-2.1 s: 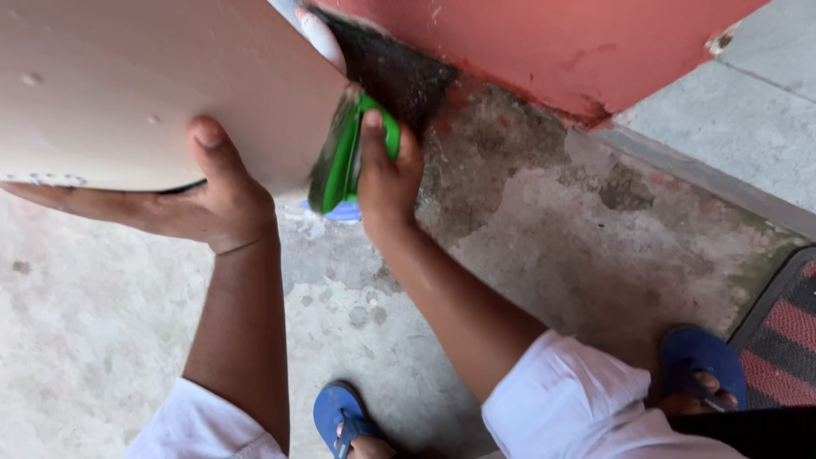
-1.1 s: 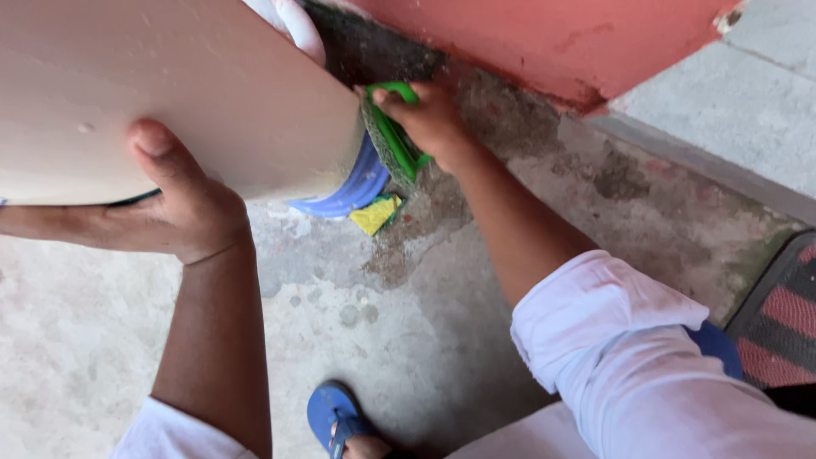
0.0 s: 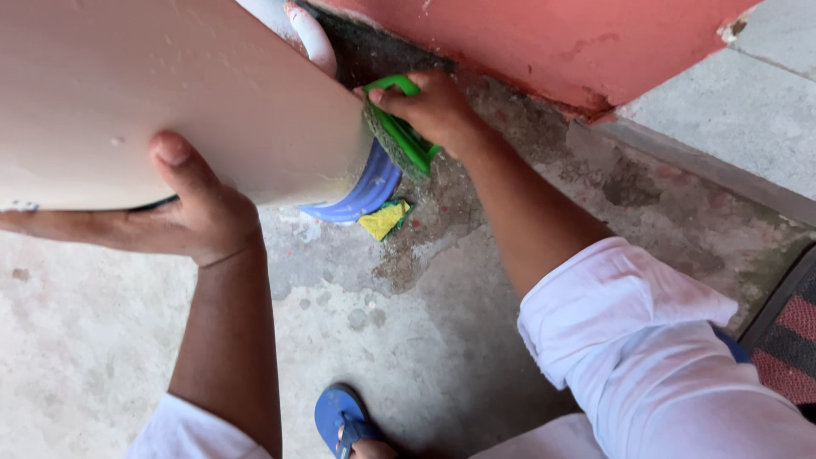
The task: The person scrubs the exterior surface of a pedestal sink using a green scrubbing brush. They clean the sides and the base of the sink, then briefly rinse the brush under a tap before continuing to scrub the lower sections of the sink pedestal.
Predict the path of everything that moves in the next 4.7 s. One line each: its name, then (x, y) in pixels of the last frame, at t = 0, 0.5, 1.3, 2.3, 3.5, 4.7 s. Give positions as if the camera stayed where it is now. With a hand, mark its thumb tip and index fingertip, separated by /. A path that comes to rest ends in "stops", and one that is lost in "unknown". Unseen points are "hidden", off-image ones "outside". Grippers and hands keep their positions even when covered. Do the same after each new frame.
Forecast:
green scrubbing brush: (400, 131) (368, 104) (329, 85) (345, 112) (367, 189) (397, 186)
left hand: (174, 159)/(5, 204) (181, 153)/outside (189, 150)/outside (188, 140)/(10, 190) (194, 151)/(34, 195) (192, 143)/(15, 187)
right hand: (368, 92)/(368, 91) (353, 62)/(349, 64) (306, 36)/(297, 31) (338, 69)/(334, 50) (378, 162)/(385, 172) (396, 181)/(412, 158)

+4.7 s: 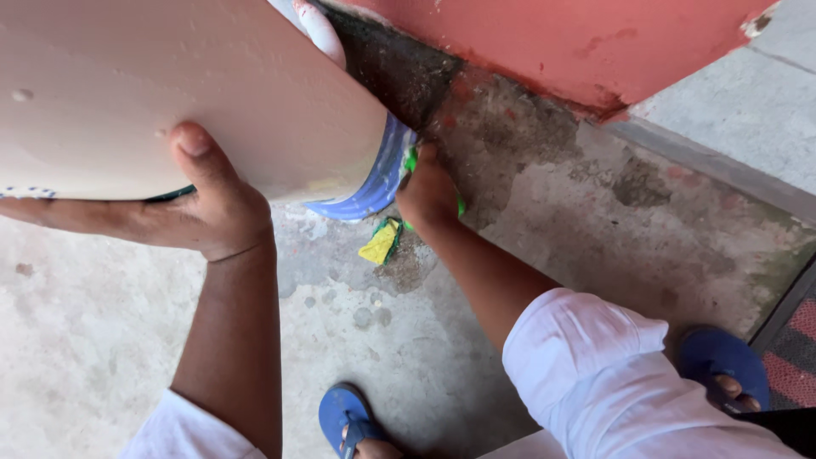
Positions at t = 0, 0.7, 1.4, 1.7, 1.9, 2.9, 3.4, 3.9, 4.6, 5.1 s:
green scrubbing brush: (411, 179) (417, 158) (414, 157) (408, 171) (414, 156) (409, 178) (413, 161) (403, 169) (404, 173) (401, 234)
left hand: (192, 140)/outside (231, 129)/(46, 171) (369, 168)/(261, 181) (372, 167)/(261, 186) (373, 172)/(265, 193) (372, 169)/(265, 191) (372, 170)/(267, 191) (373, 177)/(270, 198) (358, 194)/(288, 187) (335, 214)/(296, 196)
right hand: (409, 174)/(426, 149) (414, 141)/(435, 111) (411, 140)/(427, 115) (404, 169)/(419, 142) (413, 147)/(429, 116) (408, 164)/(432, 128) (413, 138)/(426, 116) (400, 147)/(417, 130) (411, 143)/(422, 135) (387, 203)/(391, 197)

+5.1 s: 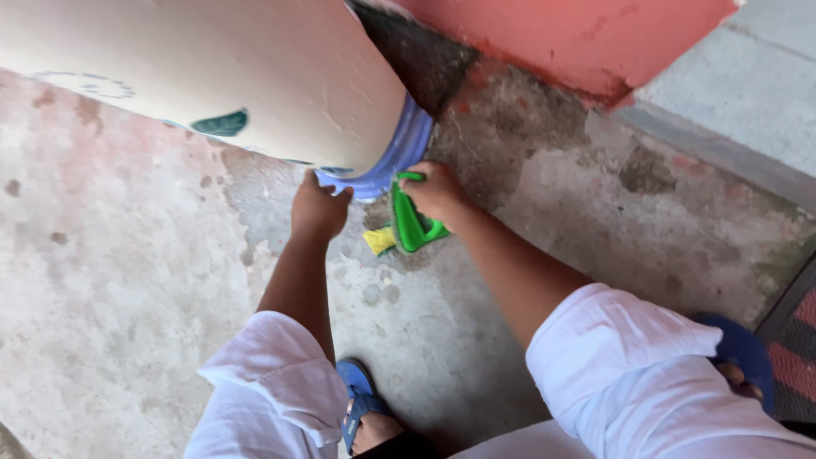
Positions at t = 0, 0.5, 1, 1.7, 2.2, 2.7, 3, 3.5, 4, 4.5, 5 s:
green scrubbing brush: (409, 214) (313, 171) outside hidden hidden hidden (31, 156) outside outside (156, 62) hidden
left hand: (350, 189)/(315, 170) (241, 158)/(239, 153) outside outside outside outside outside outside outside outside unknown
right hand: (400, 183)/(404, 180) (309, 150)/(312, 121) outside unknown

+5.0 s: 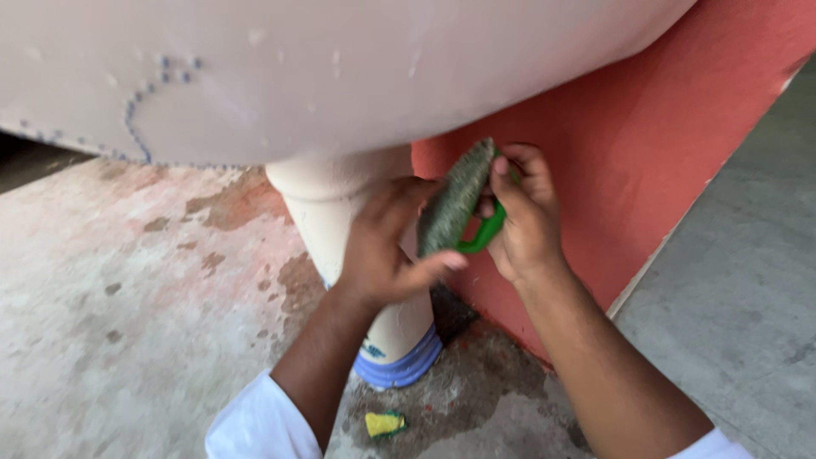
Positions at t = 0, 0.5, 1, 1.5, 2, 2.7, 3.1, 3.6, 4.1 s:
green scrubbing brush: (464, 201) (544, 175) (540, 129) (477, 155) (551, 132) (581, 112) (525, 126) (524, 121) (555, 107)
left hand: (454, 264)/(427, 197) (507, 216)/(474, 171) (395, 158)/(382, 180) (389, 160)/(390, 174) (401, 163)/(395, 181) (343, 163)/(355, 177) (272, 183)/(267, 123) (247, 158)/(248, 92) (234, 161)/(221, 97)
right hand: (502, 162)/(503, 153) (567, 216)/(593, 184) (554, 165)/(564, 154) (489, 189)/(499, 175) (542, 190)/(550, 177) (582, 138)/(579, 141) (537, 156)/(533, 154) (627, 150)/(547, 168) (623, 142)/(564, 160)

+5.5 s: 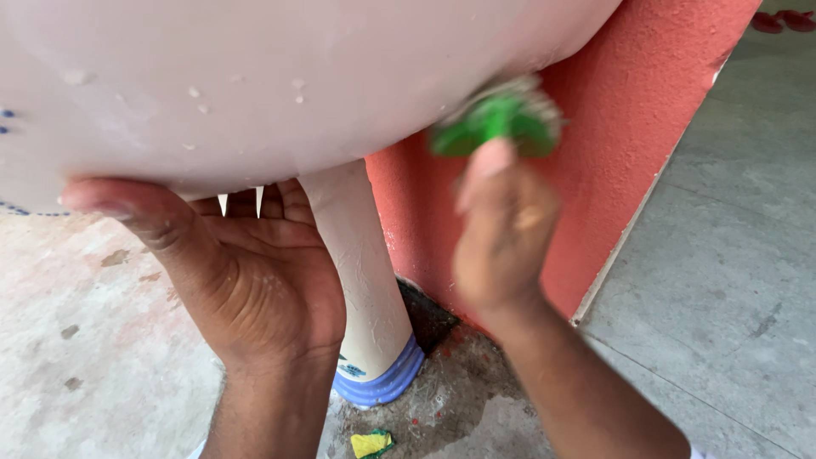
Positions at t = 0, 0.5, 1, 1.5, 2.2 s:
green scrubbing brush: (497, 124) (475, 132) (520, 120) (593, 77) (598, 71)
left hand: (98, 222)/(140, 124) (103, 226)/(145, 124) (111, 211)/(154, 112) (146, 206)/(181, 125) (163, 204)/(186, 123)
right hand: (504, 156)/(476, 213) (480, 170)/(464, 225) (567, 112)/(514, 153) (703, 78)/(601, 134) (651, 97)/(618, 82)

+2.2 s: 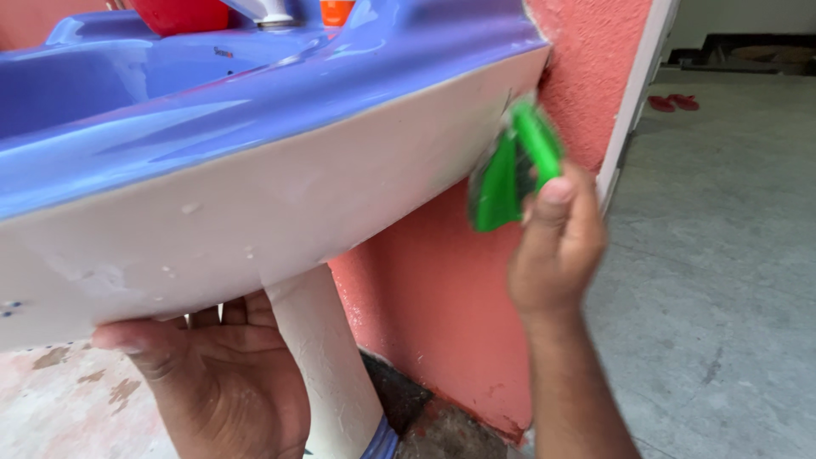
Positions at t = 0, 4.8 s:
green scrubbing brush: (513, 166) (524, 189)
right hand: (553, 189)/(531, 170) (574, 152)/(566, 186)

